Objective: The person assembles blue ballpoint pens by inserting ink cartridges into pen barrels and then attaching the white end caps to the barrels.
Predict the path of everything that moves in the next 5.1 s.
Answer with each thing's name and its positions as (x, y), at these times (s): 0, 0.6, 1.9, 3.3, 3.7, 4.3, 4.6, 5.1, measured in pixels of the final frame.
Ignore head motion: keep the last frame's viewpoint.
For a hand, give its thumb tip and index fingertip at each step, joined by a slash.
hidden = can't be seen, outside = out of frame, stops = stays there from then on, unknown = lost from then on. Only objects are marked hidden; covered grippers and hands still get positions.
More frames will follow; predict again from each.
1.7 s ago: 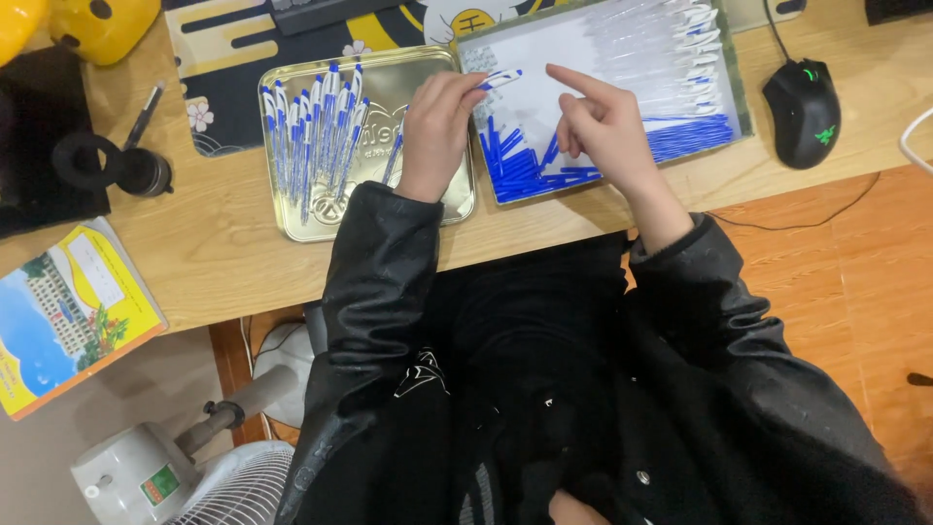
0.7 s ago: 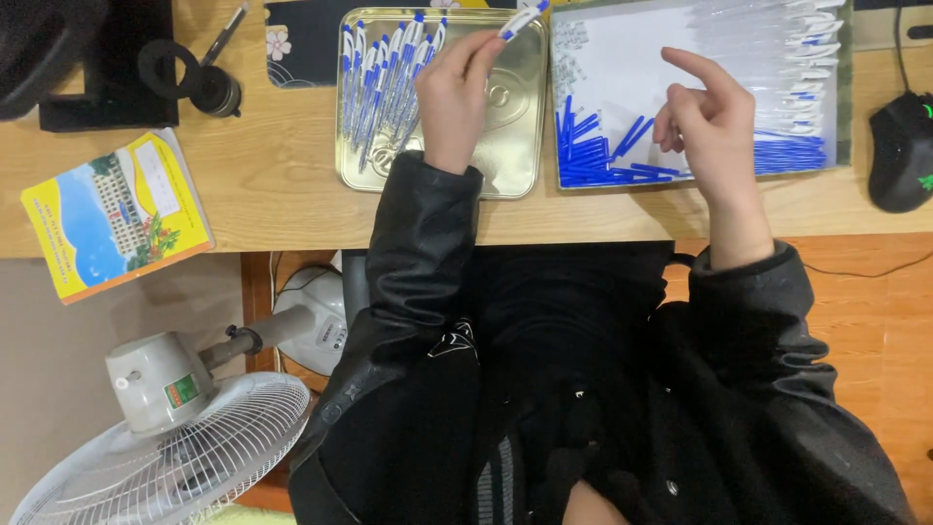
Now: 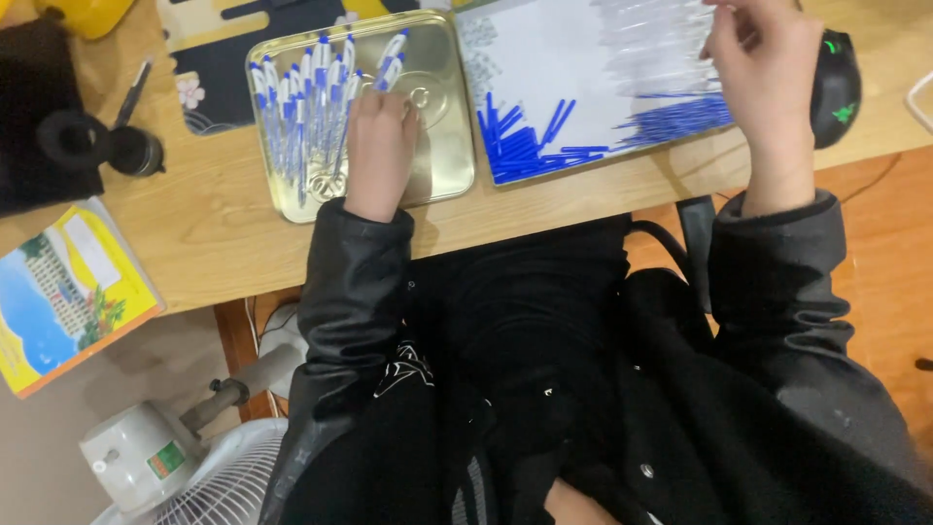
blue and white ballpoint pen: (378, 96) (359, 101) stops
clear pen barrel with white clip: hidden hidden (467, 80) (455, 101) stops
thin blue ink cartridge: hidden hidden hidden hidden hidden hidden (676, 69) (605, 27)
left hand: (408, 110)/(408, 98) (445, 69)/(454, 50) (469, 80)/(473, 68) (482, 100)/(484, 86) (484, 100)/(485, 87) (485, 96)/(485, 80) stops
right hand: (728, 15)/(701, 15) (662, 51)/(676, 55) (530, 115)/(528, 105) (514, 63)/(517, 61) (513, 70)/(515, 43) (667, 115)/(671, 116) (653, 79)/(656, 73) (574, 56)/(572, 61)

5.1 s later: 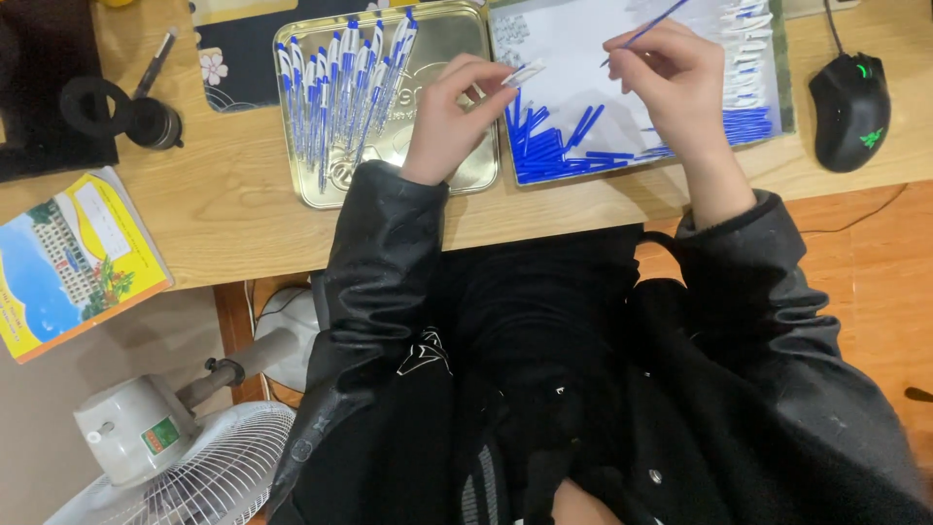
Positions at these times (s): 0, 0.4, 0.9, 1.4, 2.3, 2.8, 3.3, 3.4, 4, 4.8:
thin blue ink cartridge: (647, 29) (598, 37) hidden hidden hidden hidden hidden hidden hidden hidden
short blue pen plunger: hidden hidden (584, 124) (583, 125) (579, 129) (577, 139) (585, 91) (583, 86) (564, 87) (543, 86)
right hand: (612, 56)/(610, 62) (577, 45)/(579, 41) (603, 109)/(595, 101) (599, 120)/(592, 111) (604, 132)/(593, 122) (586, 134)/(584, 124) (609, 85)/(602, 85) (606, 78)/(600, 83) (584, 82)/(585, 77) (568, 110)/(557, 67)

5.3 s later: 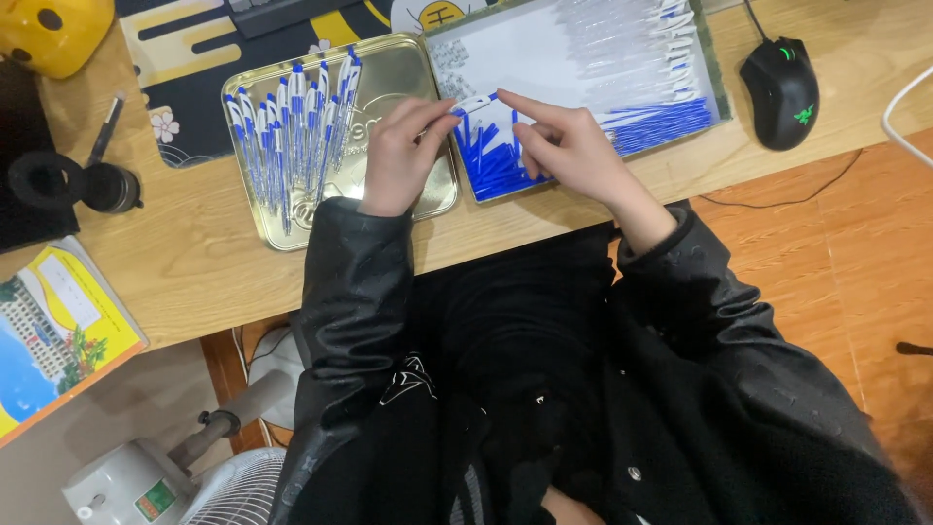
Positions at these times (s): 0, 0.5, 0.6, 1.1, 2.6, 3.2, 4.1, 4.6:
clear pen barrel with white clip: (436, 120) (415, 110) (391, 102) (366, 129) hidden hidden hidden hidden
clear pen barrel with white clip: hidden hidden hidden hidden (511, 48) (388, 78) (409, 99) (409, 104)
left hand: (453, 123)/(453, 102) (426, 105)/(424, 96) (408, 100)/(403, 89) (396, 108)/(402, 93) (462, 98)/(441, 60) (397, 85)/(390, 79) (424, 100)/(415, 91) (435, 102)/(423, 93)
right hand: (517, 130)/(495, 89) (516, 135)/(497, 86) (519, 136)/(498, 95) (551, 344)/(517, 335) (540, 46)/(541, 33) (475, 84)/(468, 67) (474, 73)/(468, 72) (596, 90)/(597, 102)

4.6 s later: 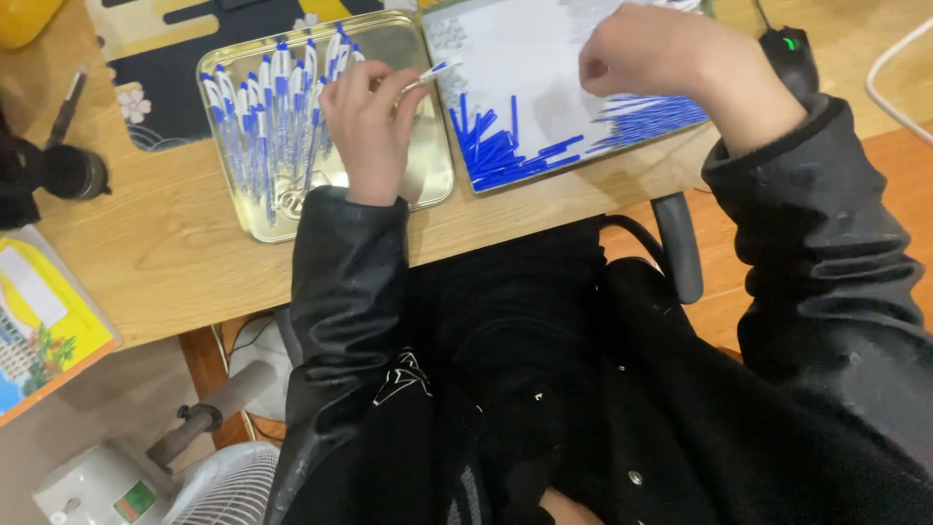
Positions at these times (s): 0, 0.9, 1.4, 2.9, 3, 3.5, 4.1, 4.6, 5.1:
clear pen barrel with white clip: (401, 90) (399, 93) (401, 94) (406, 92) (408, 94) (417, 99) (420, 99) (414, 97) (422, 104)
thin blue ink cartridge: hidden (590, 57) (533, 57) hidden hidden hidden hidden hidden hidden
short blue pen plunger: (515, 118) (515, 118) (515, 118) hidden hidden (495, 60) (492, 68) (477, 73) hidden
left hand: (429, 89)/(416, 78) (422, 92)/(408, 79) (419, 93)/(411, 83) (425, 92)/(414, 77) (425, 93)/(417, 77) (436, 101)/(430, 83) (433, 101)/(425, 84) (434, 104)/(427, 82) (442, 107)/(454, 81)
right hand: (597, 80)/(597, 93) (593, 46)/(579, 39) (529, 61)/(526, 63) (512, 117)/(497, 91) (516, 107)/(503, 96) (524, 38)/(514, 35) (517, 55)/(520, 59) (510, 83)/(489, 59) (514, 137)/(496, 77)

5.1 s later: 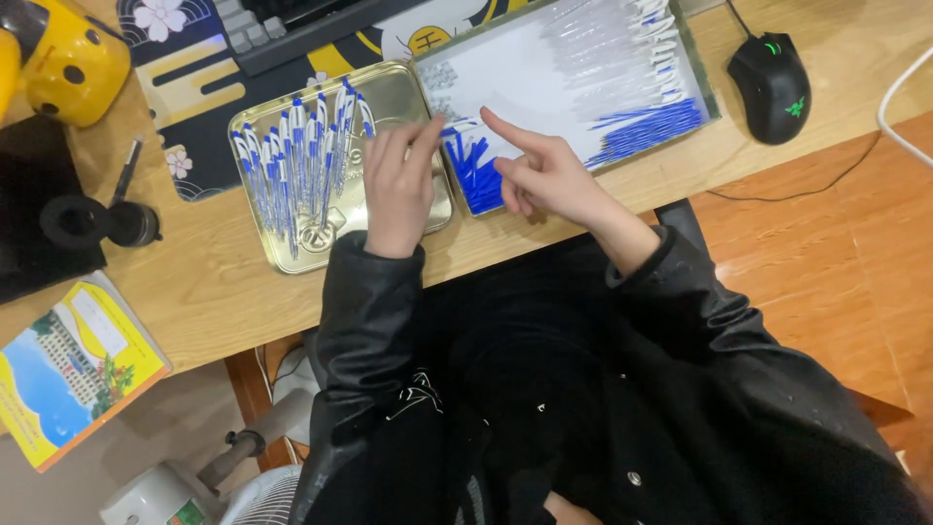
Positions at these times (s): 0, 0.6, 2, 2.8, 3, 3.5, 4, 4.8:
clear pen barrel with white clip: (415, 141) (387, 186) (390, 200) (383, 200) (379, 193) (383, 198) stops
black computer mouse: (770, 88) (749, 78) (770, 67) stops
left hand: (435, 142)/(442, 119) (419, 183)/(405, 149) (434, 186)/(405, 212) (421, 183)/(406, 199) (420, 180)/(402, 181) (424, 182)/(405, 193) (405, 186)/(390, 171) (406, 185)/(389, 177)
right hand: (499, 163)/(478, 112) (739, 92)/(770, 40) (759, 74)/(803, 29) (753, 78)/(795, 30) (752, 75)/(787, 28) stops

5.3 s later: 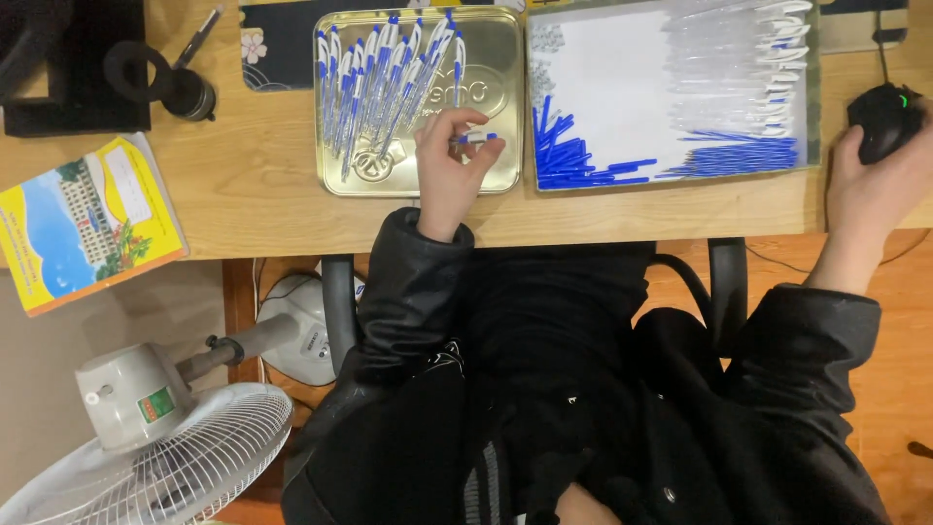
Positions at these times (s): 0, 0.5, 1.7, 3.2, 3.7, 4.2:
clear pen barrel with white clip: (455, 141) (456, 136) (480, 118) (460, 79) hidden hidden
black computer mouse: (885, 124) (899, 127) (846, 98) (896, 108) (898, 116) (898, 116)
left hand: (501, 139)/(486, 126) (494, 132)/(483, 131) (488, 122)/(481, 105) (501, 75)/(492, 76) (523, 74)/(519, 75) (524, 77)/(525, 80)
right hand: (861, 127)/(915, 100) (879, 135)/(930, 96) (825, 109)/(868, 59) (870, 112)/(910, 76) (825, 91)/(819, 84) (701, 116)/(704, 123)

